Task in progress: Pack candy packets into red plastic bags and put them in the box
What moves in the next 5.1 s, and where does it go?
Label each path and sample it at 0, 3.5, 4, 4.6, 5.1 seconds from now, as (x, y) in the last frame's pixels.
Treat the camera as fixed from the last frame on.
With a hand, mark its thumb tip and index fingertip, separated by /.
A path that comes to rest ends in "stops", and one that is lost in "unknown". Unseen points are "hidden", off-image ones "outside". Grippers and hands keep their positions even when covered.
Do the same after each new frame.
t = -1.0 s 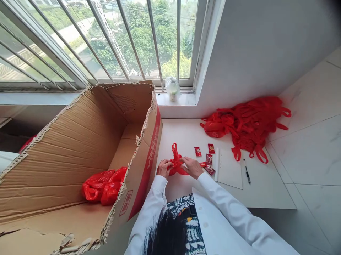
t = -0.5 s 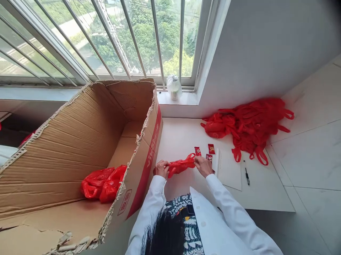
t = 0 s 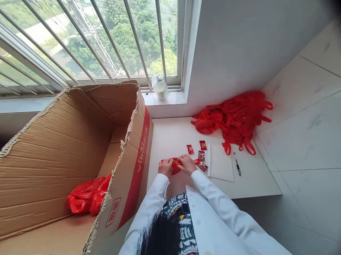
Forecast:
red plastic bag of candy: (175, 166) (180, 160) (178, 159) (181, 162) (178, 160)
left hand: (171, 168)/(176, 165) (166, 172)/(168, 154) (164, 170)/(167, 153) (166, 171)/(169, 155) (154, 169)/(156, 164)

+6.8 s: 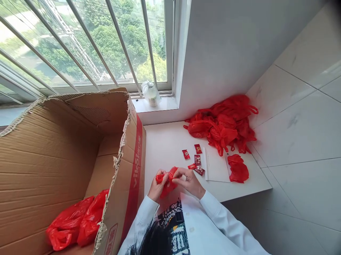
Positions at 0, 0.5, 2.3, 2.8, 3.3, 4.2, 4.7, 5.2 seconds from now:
red plastic bag of candy: (169, 182) (173, 190) hidden hidden (108, 181) stops
red plastic bag of candy: hidden hidden hidden hidden hidden (223, 121) (223, 122) (208, 143)
left hand: (169, 174)/(166, 179) (169, 183)/(172, 185) unknown
right hand: (173, 182)/(175, 182) (170, 183)/(161, 183) unknown

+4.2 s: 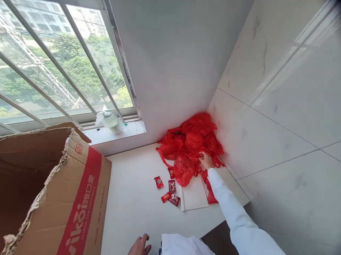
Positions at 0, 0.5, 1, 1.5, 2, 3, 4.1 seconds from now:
red plastic bag of candy: (194, 142) (194, 144) (176, 173) (138, 239) (140, 243) (143, 246) (143, 243)
right hand: (201, 157)/(200, 153) (200, 144)/(200, 142) unknown

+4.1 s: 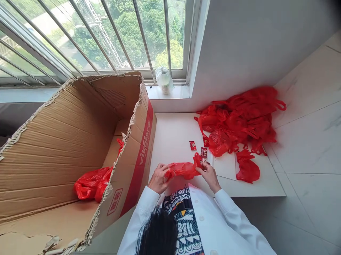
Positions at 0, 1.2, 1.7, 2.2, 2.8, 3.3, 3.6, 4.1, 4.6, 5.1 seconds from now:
red plastic bag of candy: (183, 170) (179, 174) (178, 174) (179, 178) (179, 174) stops
left hand: (172, 176)/(175, 178) (161, 201)/(166, 201) (165, 199)/(170, 201) (167, 199)/(173, 200) stops
right hand: (198, 167)/(197, 166) (195, 177)/(187, 160) (177, 171)/(176, 172) (182, 173)/(182, 172) (179, 172)/(177, 170) (182, 177)/(178, 172) (188, 173)/(187, 177) (186, 182)/(186, 183) (184, 171)/(180, 169) (188, 173)/(186, 174)

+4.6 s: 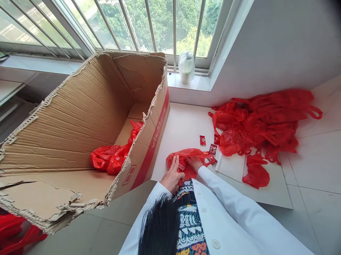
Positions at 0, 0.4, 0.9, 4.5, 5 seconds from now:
left hand: (176, 181)/(181, 183) (174, 181)/(180, 182) (177, 178)/(181, 181) (172, 169)/(179, 170) (170, 170)/(177, 169)
right hand: (190, 161)/(186, 159) (195, 163)/(193, 164) (193, 170)/(190, 170) (190, 157)/(185, 155) unknown

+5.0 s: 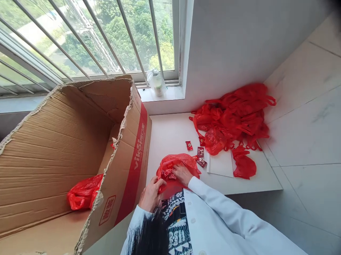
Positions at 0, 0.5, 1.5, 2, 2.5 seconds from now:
red plastic bag of candy: (176, 171) (176, 173) (177, 180) (173, 180) (174, 176)
left hand: (158, 190)/(166, 186) (152, 193)/(156, 191) (183, 179)/(184, 179) (177, 175)/(174, 177) (171, 171)/(174, 171)

